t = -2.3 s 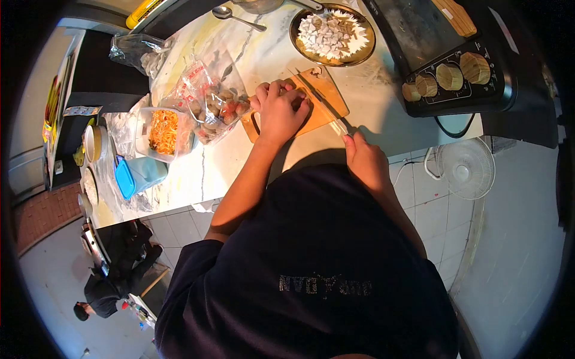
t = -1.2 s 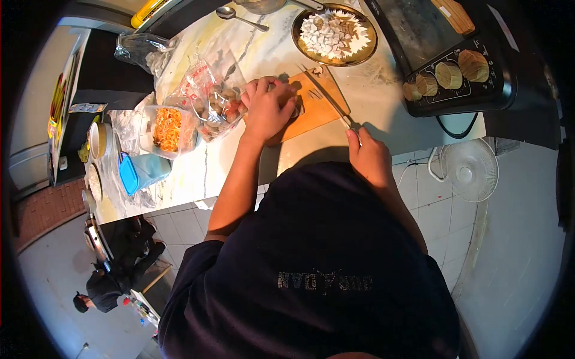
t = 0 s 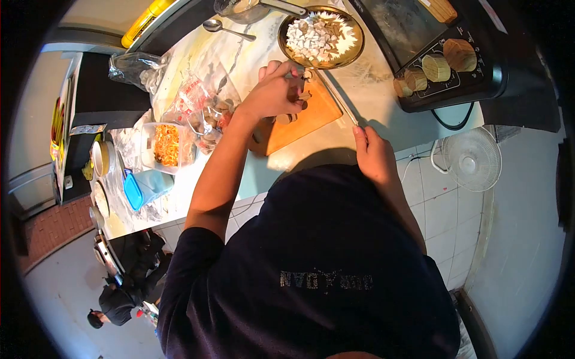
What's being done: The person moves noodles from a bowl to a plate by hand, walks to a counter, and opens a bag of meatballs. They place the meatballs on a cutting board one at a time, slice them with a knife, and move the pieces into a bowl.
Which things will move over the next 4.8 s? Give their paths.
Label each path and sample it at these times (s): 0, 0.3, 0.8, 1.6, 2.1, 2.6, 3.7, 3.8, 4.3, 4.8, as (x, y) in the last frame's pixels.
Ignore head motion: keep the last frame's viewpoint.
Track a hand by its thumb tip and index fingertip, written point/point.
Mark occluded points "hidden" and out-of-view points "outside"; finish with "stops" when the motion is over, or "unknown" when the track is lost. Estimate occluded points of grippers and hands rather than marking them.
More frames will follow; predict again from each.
long kitchen knife: (341, 103) (341, 101) (341, 102) (340, 105) (342, 104) (350, 102) (355, 94) (359, 94) (343, 98) (330, 102)
bunch of cut meatball strips: (305, 95) (300, 94) (294, 98) (292, 96) (299, 92) (299, 52) hidden hidden hidden hidden
left hand: (297, 105)/(297, 92) (291, 96)/(293, 84) (288, 108)/(292, 90) (300, 106)/(295, 96) (302, 105)/(302, 91) (298, 63)/(292, 52) (297, 65)/(295, 60) (301, 46)/(300, 39) (284, 100)/(280, 83) (281, 127)/(277, 111)

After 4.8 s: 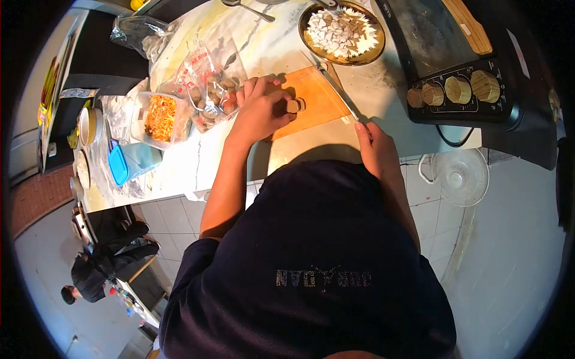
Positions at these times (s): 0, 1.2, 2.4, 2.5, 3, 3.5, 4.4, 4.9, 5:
long kitchen knife: (342, 99) (335, 99) (327, 97) stops
left hand: (288, 116)/(287, 98) (312, 90)/(309, 78) stops
right hand: (359, 122)/(364, 134) (350, 125)/(356, 136) (343, 124)/(348, 131) stops

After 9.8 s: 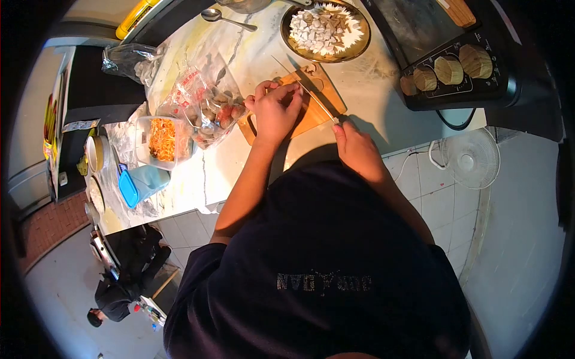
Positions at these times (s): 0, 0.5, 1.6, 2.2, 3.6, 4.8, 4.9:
long kitchen knife: (315, 99) (316, 99) (315, 100) (317, 102) (337, 94) (333, 100) (330, 100)
grey-brown meatball: (299, 90) (300, 90) (300, 91) (300, 92) (264, 99) hidden hidden
left hand: (300, 92)/(296, 87) (300, 92)/(296, 86) (299, 91)/(296, 87) (300, 93)/(297, 88) (276, 91)/(273, 88) (305, 95)/(298, 83) (304, 95)/(297, 85)
right hand: (334, 125)/(343, 130) (334, 124)/(344, 131) (333, 124)/(343, 130) (333, 124)/(342, 131) (354, 122)/(363, 132) (351, 126)/(359, 137) (350, 128)/(358, 138)

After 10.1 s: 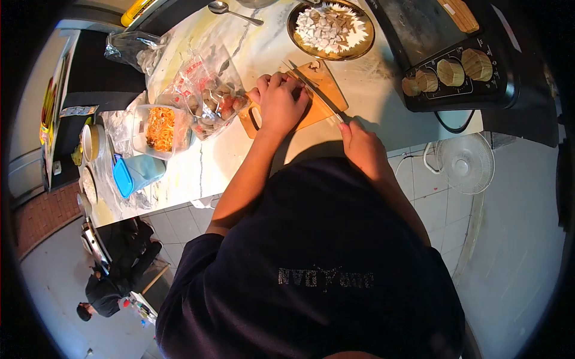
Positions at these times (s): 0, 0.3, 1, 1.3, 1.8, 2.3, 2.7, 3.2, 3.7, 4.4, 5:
long kitchen knife: (324, 98) (325, 98) (331, 103) (332, 102) (330, 93) (349, 89) (354, 90) (357, 91) (368, 95) (370, 97) (338, 99)
bunch of cut meatball strips: (307, 91) (308, 92) (308, 89) (308, 88) (308, 86) (308, 82) (310, 80) (311, 81) (308, 52) (315, 30) hidden
left hand: (304, 92)/(300, 84) (303, 91)/(300, 84) (303, 97)/(309, 86) (300, 93)/(304, 78) (290, 90)/(296, 79) (304, 91)/(311, 79) (306, 88)/(307, 77) (309, 85)/(309, 77) (313, 61)/(311, 52) (312, 32)/(310, 23) (294, 104)/(285, 92)
right hand: (341, 123)/(351, 131) (341, 123)/(351, 131) (346, 125)/(358, 132) (346, 125)/(357, 130) (350, 118)/(361, 130) (366, 116)/(372, 131) (369, 116)/(375, 133) (372, 116)/(380, 135) (382, 119)/(386, 139) (383, 121)/(384, 135) (357, 123)/(368, 137)

